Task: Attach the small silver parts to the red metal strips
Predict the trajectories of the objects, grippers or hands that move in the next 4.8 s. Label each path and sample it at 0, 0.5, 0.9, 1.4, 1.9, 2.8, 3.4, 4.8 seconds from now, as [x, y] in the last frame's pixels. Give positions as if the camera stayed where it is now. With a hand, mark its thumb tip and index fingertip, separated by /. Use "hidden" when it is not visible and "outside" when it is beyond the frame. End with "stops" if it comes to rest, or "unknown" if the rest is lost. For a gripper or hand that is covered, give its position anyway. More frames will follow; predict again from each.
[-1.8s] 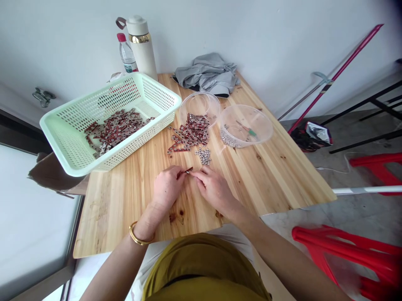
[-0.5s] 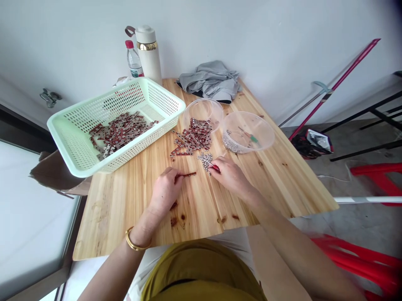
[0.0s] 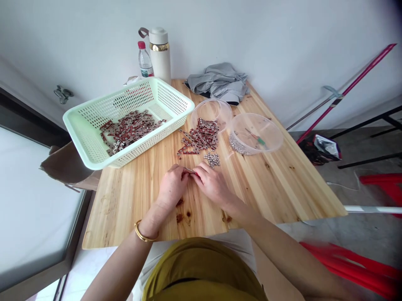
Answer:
small red-handled metal tool: [194, 172] [191, 180] [196, 177] [195, 178] [195, 177] [226, 176] [224, 174] [230, 177]
red metal strip: hidden hidden hidden hidden hidden [179, 149] [178, 159] [188, 174]
left hand: [185, 174]/[190, 174] [185, 176]/[187, 177] [185, 176]/[186, 179] [186, 176]/[186, 179] [185, 176]/[186, 179] [179, 151]/[181, 151] [179, 161]/[180, 163] [187, 175]/[189, 176]
right hand: [194, 173]/[193, 176] [196, 183]/[186, 176] [202, 183]/[195, 180] [200, 182]/[192, 181] [203, 180]/[195, 180] [226, 179]/[221, 176] [222, 175]/[216, 173] [224, 178]/[222, 181]

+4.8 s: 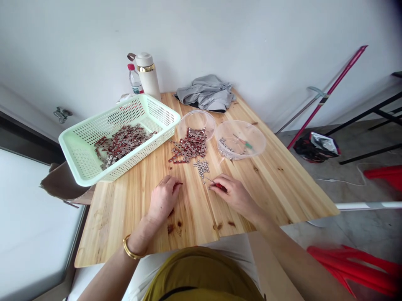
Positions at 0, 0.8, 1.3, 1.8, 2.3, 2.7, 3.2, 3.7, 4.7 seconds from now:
small red-handled metal tool: [217, 185] [185, 182] [184, 184] [184, 186] [183, 187] [190, 184] [222, 185] [214, 185] [197, 177]
red metal strip: [178, 184] [177, 183] [177, 183] [177, 183] [177, 183] [162, 171] hidden hidden hidden
red metal strip: [181, 161] [181, 161] [181, 161] [181, 161] [181, 161] [181, 161] [182, 160] [183, 176] [184, 183]
left hand: [177, 185]/[180, 186] [176, 184]/[182, 183] [173, 184]/[177, 186] [174, 184]/[176, 185] [174, 184]/[176, 185] [156, 170]/[160, 169] [181, 163]/[183, 162] [179, 176]/[182, 174] [180, 186]/[181, 186]
right hand: [212, 186]/[211, 189] [185, 182]/[184, 185] [184, 184]/[180, 186] [188, 192]/[181, 184] [188, 191]/[180, 184] [195, 188]/[186, 180] [219, 185]/[214, 178] [212, 185]/[208, 177] [203, 178]/[201, 181]

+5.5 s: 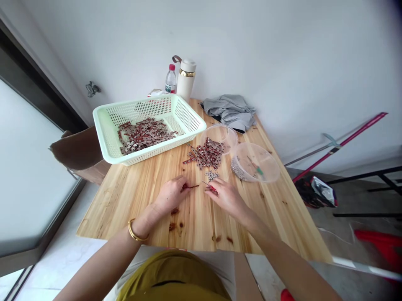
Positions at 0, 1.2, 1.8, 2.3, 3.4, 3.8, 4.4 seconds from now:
small red-handled metal tool: [210, 188] [212, 188] [202, 192] [208, 190] [210, 192] [206, 189] [220, 189]
right hand: [207, 190]/[208, 192] [207, 187]/[204, 189] [203, 191]/[197, 191] [212, 193]/[204, 189] [214, 193]/[206, 189] [209, 191]/[202, 189] [218, 187]/[216, 187]

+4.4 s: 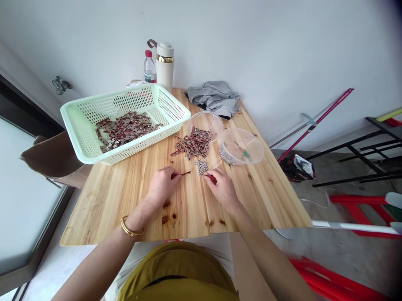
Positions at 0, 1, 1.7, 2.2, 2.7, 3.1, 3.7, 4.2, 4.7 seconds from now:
small red-handled metal tool: [210, 176] [192, 175] [187, 181] [190, 177] [190, 176] [206, 176] [203, 168] [203, 164] [199, 164]
right hand: [207, 175]/[205, 175] [191, 174]/[189, 178] [192, 182]/[183, 174] [195, 180]/[189, 180] [194, 180]/[187, 178] [202, 175]/[199, 171] [203, 167]/[200, 168] [201, 163]/[199, 165] [196, 165]/[194, 165]

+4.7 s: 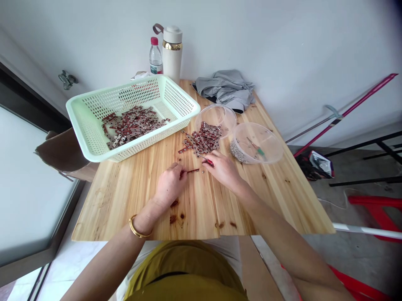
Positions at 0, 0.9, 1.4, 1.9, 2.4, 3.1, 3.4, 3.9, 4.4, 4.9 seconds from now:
small red-handled metal tool: [208, 162] [205, 171] [193, 173] [193, 178] [192, 174] [196, 174] [193, 175] [193, 176] [220, 175] [209, 170]
red metal strip: [183, 150] [183, 150] [183, 150] [183, 150] [183, 150] [183, 150] [183, 150] [183, 150] [184, 148] [183, 167]
left hand: [183, 172]/[184, 175] [182, 172]/[186, 173] [182, 172]/[187, 173] [182, 172]/[184, 174] [183, 172]/[183, 175] [182, 172]/[183, 174] [183, 172]/[183, 175] [183, 172]/[184, 174] [183, 147]/[183, 145] [181, 168]/[182, 168]
right hand: [205, 163]/[203, 163] [200, 173]/[197, 172] [192, 172]/[188, 174] [192, 179]/[184, 170] [198, 181]/[190, 176] [200, 180]/[193, 175] [199, 180]/[192, 177] [200, 181]/[192, 177] [221, 177]/[214, 173] [210, 167]/[206, 168]

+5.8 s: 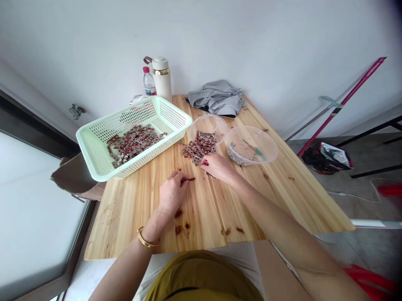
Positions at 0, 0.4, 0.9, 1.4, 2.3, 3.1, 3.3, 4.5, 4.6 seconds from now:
small red-handled metal tool: [204, 162] [196, 174] [198, 179] [199, 181] [206, 168] [190, 179] [198, 179] [193, 179] [193, 180]
right hand: [203, 164]/[204, 167] [195, 175]/[195, 178] [201, 181]/[195, 178] [203, 185]/[196, 181] [206, 167]/[203, 167] [192, 181]/[188, 181] [195, 180]/[190, 173] [198, 182]/[197, 187] [198, 182]/[197, 187]

